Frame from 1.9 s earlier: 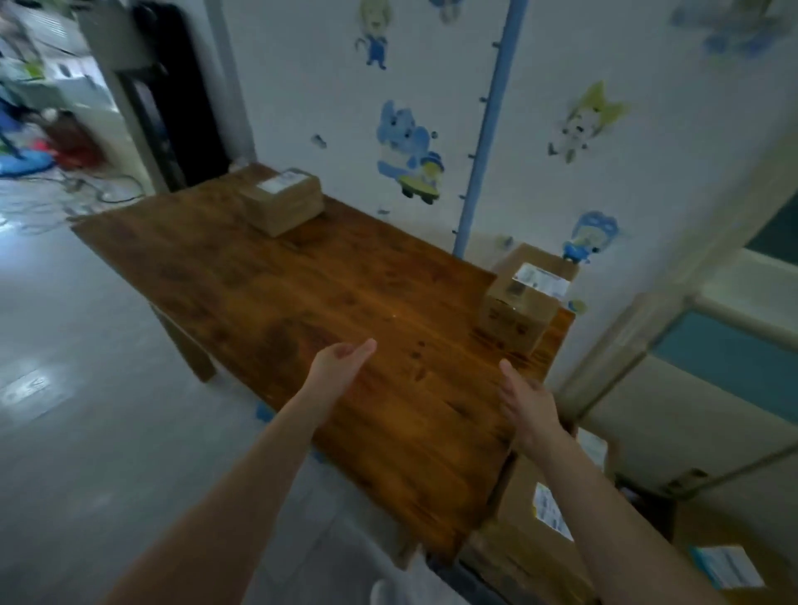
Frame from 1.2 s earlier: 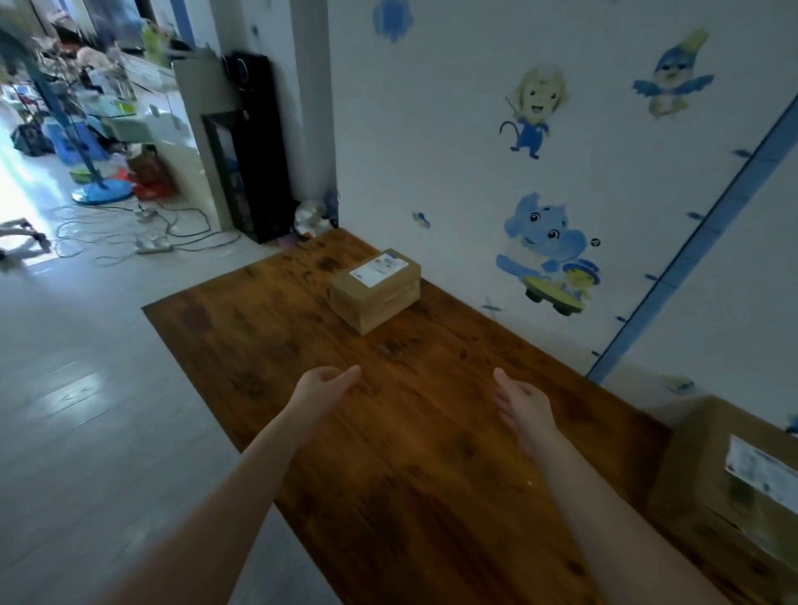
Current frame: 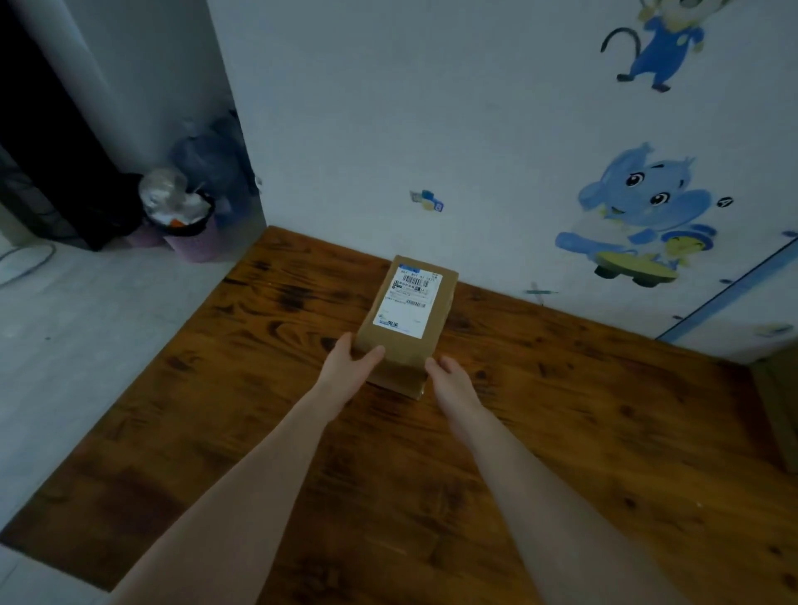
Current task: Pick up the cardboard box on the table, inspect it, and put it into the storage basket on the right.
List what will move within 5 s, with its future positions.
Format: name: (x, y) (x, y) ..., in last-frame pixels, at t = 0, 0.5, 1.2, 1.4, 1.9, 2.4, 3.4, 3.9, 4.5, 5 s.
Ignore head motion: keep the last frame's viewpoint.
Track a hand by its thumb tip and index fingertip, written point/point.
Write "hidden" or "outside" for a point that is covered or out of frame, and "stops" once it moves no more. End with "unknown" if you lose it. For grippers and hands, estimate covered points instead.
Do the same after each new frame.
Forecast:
small cardboard box with white shipping label: (405, 324) (420, 358) (559, 378) (599, 410) (693, 460) (732, 427) (713, 362) (735, 384) (699, 418) (717, 380)
left hand: (382, 343)/(352, 329) (407, 370)/(375, 355) (590, 431)/(543, 374) (665, 454)/(579, 403) outside/(737, 424) outside outside/(772, 334) outside/(777, 377) outside/(790, 406) outside/(740, 355)
right hand: (431, 357)/(440, 352) (429, 387)/(440, 382) (625, 423)/(632, 396) (689, 459)/(674, 431) outside outside outside outside outside outside

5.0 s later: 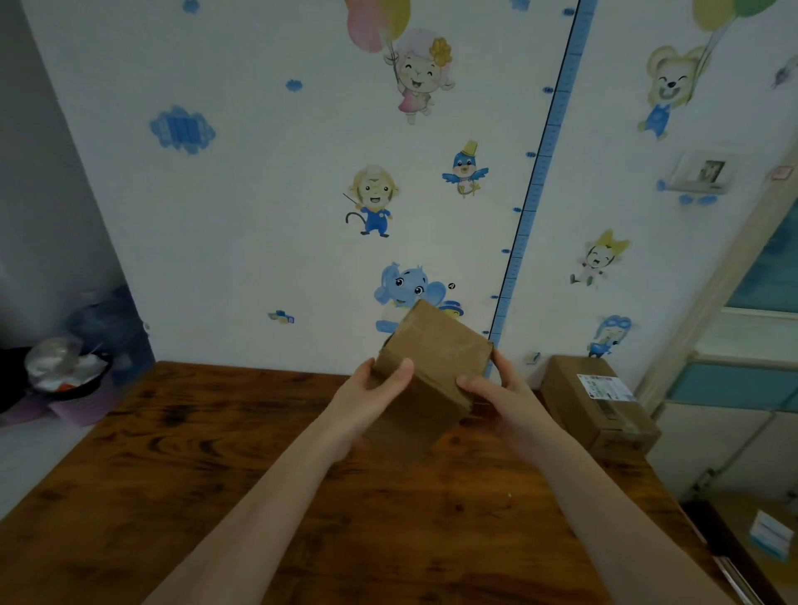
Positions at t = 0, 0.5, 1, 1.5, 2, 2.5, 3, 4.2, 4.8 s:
small cardboard box with white shipping label: (424, 379) (416, 381) (418, 374) (421, 383) (419, 394) (420, 375) (422, 374) (390, 372) (396, 401)
left hand: (410, 356)/(386, 353) (415, 369)/(392, 339) (407, 378)/(387, 343) (416, 373)/(390, 335) (416, 349)/(389, 336) (413, 374)/(364, 329) (408, 373)/(396, 364) (383, 373)/(362, 378) (371, 364)/(361, 376)
right hand: (451, 378)/(474, 342) (468, 363)/(448, 393) (421, 407)/(429, 394) (446, 369)/(450, 363) (470, 337)/(456, 349) (449, 376)/(455, 352) (477, 367)/(460, 371) (437, 386)/(433, 367) (432, 389)/(434, 382)

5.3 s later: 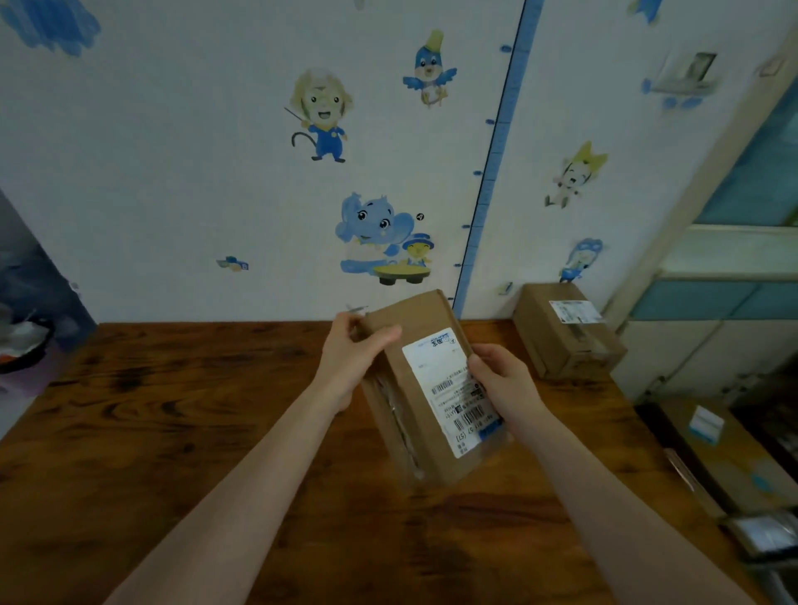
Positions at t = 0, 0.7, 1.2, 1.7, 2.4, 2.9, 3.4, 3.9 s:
small cardboard box with white shipping label: (429, 388) (550, 355) (572, 336) (583, 324) (599, 305) (604, 293) (598, 288) (594, 289)
left hand: (400, 324)/(375, 318) (515, 324)/(477, 331) (535, 304)/(487, 321) (555, 305)/(520, 317) (570, 301)/(556, 307) (581, 290)/(571, 305) stops
right hand: (468, 353)/(462, 346) (602, 346)/(594, 358) (639, 322)/(612, 332) (638, 302)/(625, 310) (624, 304)/(615, 307) (625, 287)/(618, 293) (614, 285)/(610, 287) (626, 296)/(606, 301)

